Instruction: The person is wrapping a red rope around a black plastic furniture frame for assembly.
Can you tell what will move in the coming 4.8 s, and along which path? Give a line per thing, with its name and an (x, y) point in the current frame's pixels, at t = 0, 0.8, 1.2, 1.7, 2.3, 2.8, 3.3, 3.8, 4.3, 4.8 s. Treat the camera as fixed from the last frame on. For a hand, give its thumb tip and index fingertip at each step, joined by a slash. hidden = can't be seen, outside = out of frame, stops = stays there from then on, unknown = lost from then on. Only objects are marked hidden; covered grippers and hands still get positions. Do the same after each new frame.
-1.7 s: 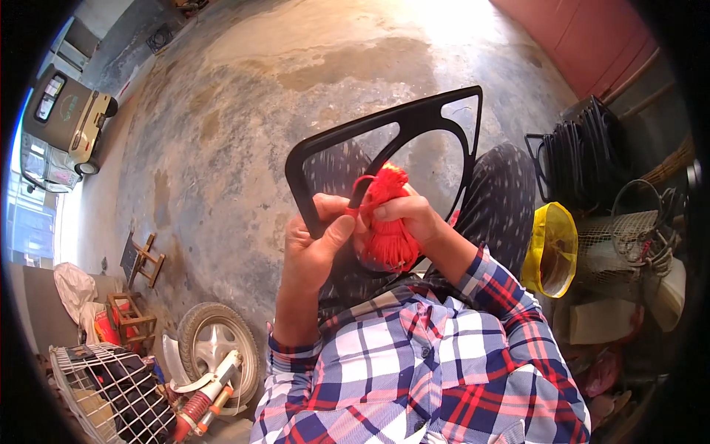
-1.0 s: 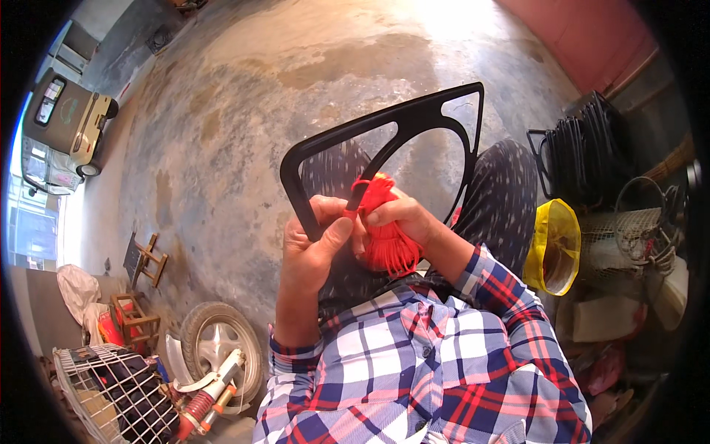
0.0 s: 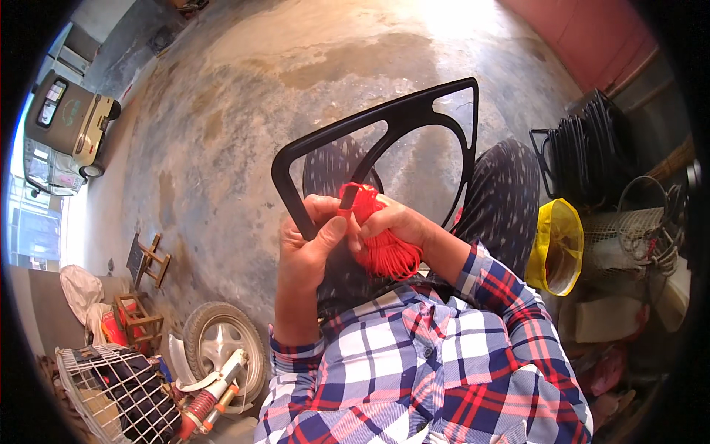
black plastic frame: (386, 183) (377, 180) (388, 180) (384, 176) (383, 176) (402, 189) (415, 191) (382, 189) (356, 180) (368, 181)
red rope bundle: (383, 235) (426, 214) (436, 205) (444, 188) (377, 198) (368, 210) (391, 185) (482, 193) (543, 194) (378, 241)
left hand: (342, 220)/(347, 209) (337, 209)/(332, 192) (343, 198)/(344, 189) (335, 207)/(337, 201) (350, 206)/(352, 197) (365, 224)/(352, 175) (379, 258)/(374, 213) (339, 219)/(338, 208) (306, 214)/(309, 205) (316, 222)/(319, 209)
right hand: (370, 230)/(357, 232) (432, 202)/(418, 186) (427, 178)/(419, 179) (447, 150)/(437, 154) (383, 190)/(388, 155) (420, 174)/(411, 182) (427, 134)/(395, 133) (521, 149)/(483, 145) (572, 151)/(543, 149) (361, 228)/(338, 225)

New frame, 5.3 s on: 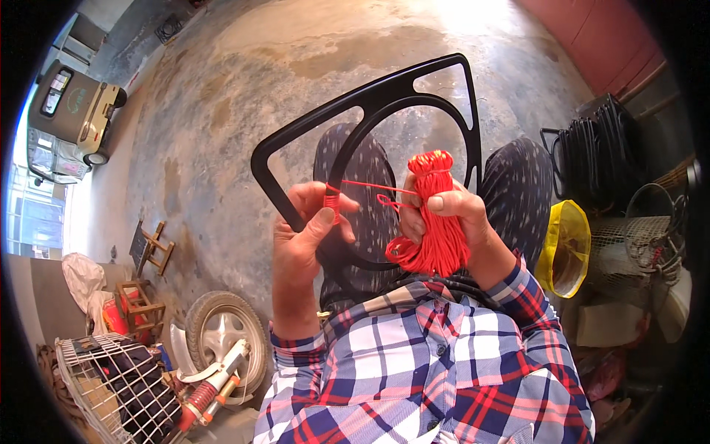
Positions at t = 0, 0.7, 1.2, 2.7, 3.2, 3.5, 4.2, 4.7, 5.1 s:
black plastic frame: (377, 172) (379, 172) (392, 172) (388, 180) (376, 175) (377, 175) (378, 177) (363, 177) (368, 171)
red rope bundle: (434, 218) (441, 197) (387, 196) (514, 214) (509, 255) (547, 238) (529, 215) (472, 201) (398, 239)
left hand: (332, 207)/(330, 188) (334, 205)/(336, 191) (366, 208)/(367, 189) (346, 208)/(347, 198) (334, 206)/(333, 166) (336, 202)/(329, 171) (337, 198)/(333, 180) (267, 205)/(329, 185) (315, 199)/(341, 191)
right hand: (437, 204)/(411, 194) (444, 169)/(427, 156) (378, 171)/(389, 141) (543, 168)/(510, 174) (545, 231)/(501, 249) (587, 193)/(552, 216) (551, 170)/(532, 190) (497, 165)/(463, 162) (411, 273)/(383, 181)

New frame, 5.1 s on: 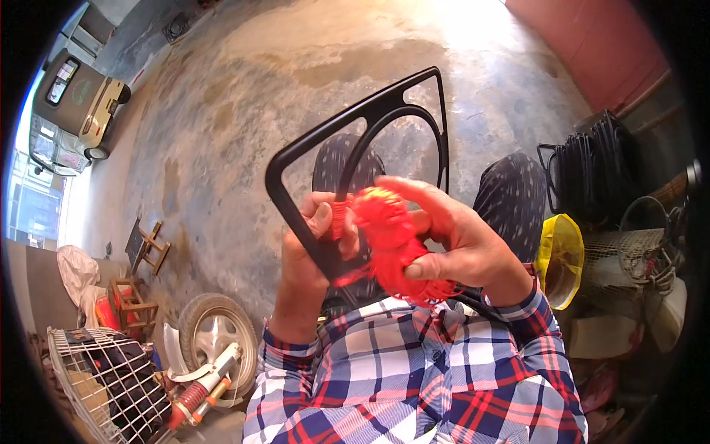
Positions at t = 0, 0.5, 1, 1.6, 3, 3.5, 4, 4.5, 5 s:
black plastic frame: (368, 180) (383, 180) (423, 192) (361, 185) (349, 187) (348, 187) (363, 187) (399, 179) (437, 205)
red rope bundle: (396, 244) (369, 226) (402, 230) (531, 210) (529, 218) (525, 219) (472, 196) (384, 218) (410, 235)
left hand: (317, 204)/(342, 198) (322, 215)/(359, 194) (344, 220)/(394, 210) (317, 214)/(334, 199) (299, 205)/(326, 216) (294, 201)/(324, 199) (308, 200)/(338, 190) (348, 211)/(372, 196) (356, 236)/(402, 226)
right hand: (407, 276)/(383, 189) (396, 243)/(369, 192) (408, 174)/(381, 174) (570, 151)/(539, 159) (561, 169)/(523, 173) (560, 171)/(518, 174) (502, 172)/(473, 153) (385, 204)/(390, 188) (433, 182)/(380, 172)

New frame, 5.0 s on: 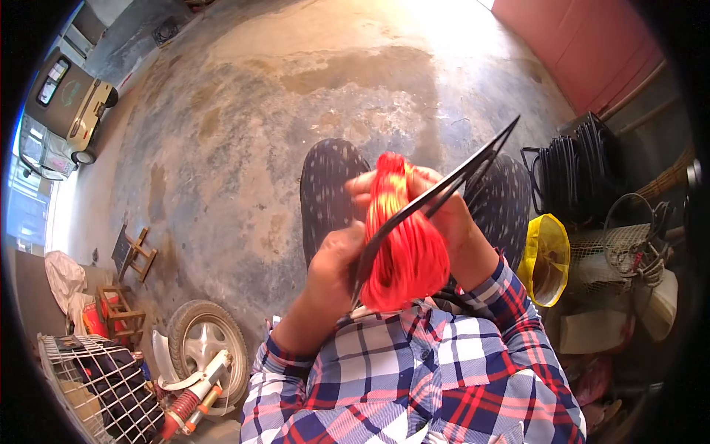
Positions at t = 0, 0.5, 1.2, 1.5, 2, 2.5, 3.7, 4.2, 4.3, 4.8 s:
black plastic frame: (425, 205) (368, 191) (360, 190) (364, 191) (376, 184) (394, 184) (415, 191) (398, 191) (392, 191) (378, 189)
red rope bundle: (399, 235) (491, 216) (492, 237) (492, 220) (402, 257) (378, 236) (382, 242) (388, 186) (419, 201) (422, 230)
left hand: (347, 236)/(391, 227) (316, 220)/(339, 207) (320, 228)/(322, 198) (318, 223)/(333, 201) (315, 215)/(360, 206) (323, 227)/(366, 201) (334, 223)/(370, 200) (291, 214)/(373, 214) (280, 217)/(362, 207) (329, 227)/(344, 204)
right hand: (421, 184)/(370, 174) (533, 159)/(492, 170) (542, 173)/(504, 190) (522, 161)/(496, 170) (407, 248)/(389, 189) (594, 300)/(583, 310) (390, 190)/(349, 192) (436, 148)/(408, 147) (450, 152)/(423, 156) (458, 185)/(399, 193)

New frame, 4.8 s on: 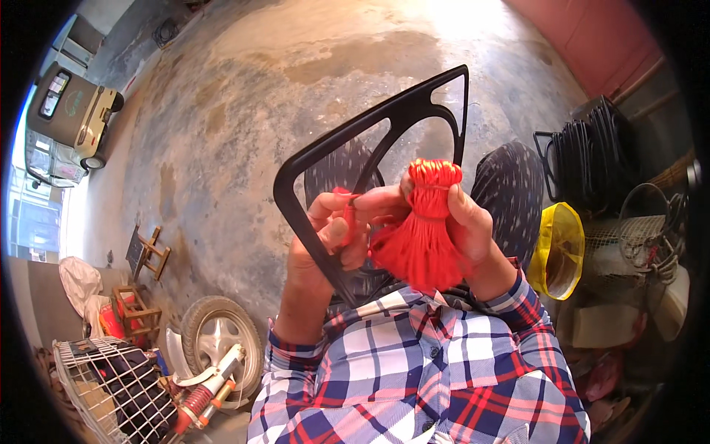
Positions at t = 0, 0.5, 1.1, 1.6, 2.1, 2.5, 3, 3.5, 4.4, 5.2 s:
black plastic frame: (379, 183) (359, 179) (360, 180) (362, 179) (367, 177) (364, 177) (366, 176) (372, 179) stops
red rope bundle: (425, 228) (500, 239) (496, 210) (474, 203) (387, 219) (388, 210) (391, 214) (392, 212) (398, 214) (404, 215)
left hand: (329, 225)/(344, 201) (315, 215)/(323, 184) (322, 221)/(326, 192) (305, 201)/(347, 191) (331, 205)/(355, 190) (325, 206)/(345, 199) (327, 207)/(354, 198) (336, 210)/(354, 192) (329, 210)/(347, 198) (328, 207)/(352, 199)
right hand: (463, 178)/(400, 188) (555, 170)/(494, 197) (531, 150)/(485, 172) (494, 147)/(463, 166) (355, 214)/(365, 178) (354, 207)/(371, 177) (357, 212)/(371, 182) (357, 209)/(373, 178) (366, 208)/(378, 183) (378, 203)/(381, 185)

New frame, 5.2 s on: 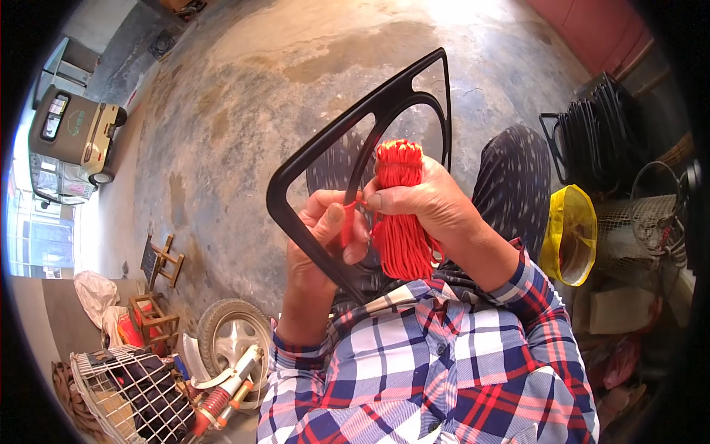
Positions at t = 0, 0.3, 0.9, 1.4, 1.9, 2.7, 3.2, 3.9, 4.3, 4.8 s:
black plastic frame: (368, 173) (369, 174) (365, 174) (382, 172) (382, 175) (369, 172) (376, 174) (406, 181) (364, 175) (361, 177)
red rope bundle: (402, 209) (406, 213) (408, 216) (386, 200) (372, 224) (377, 224) (364, 210) (385, 177) (458, 197) (457, 206)
left hand: (325, 205)/(348, 195) (325, 205)/(351, 193) (322, 203)/(348, 190) (357, 211)/(365, 189) (362, 220)/(364, 195) (313, 211)/(352, 190) (322, 201)/(354, 178) (312, 218)/(379, 207) (325, 216)/(341, 192) (328, 215)/(330, 177)
right hand: (373, 198)/(377, 179) (379, 200)/(381, 180) (380, 215)/(385, 182) (359, 224)/(369, 175) (367, 239)/(363, 196) (373, 218)/(377, 133) (366, 210)/(372, 172) (410, 148)/(384, 139) (493, 146)/(441, 139) (494, 145)/(437, 152)

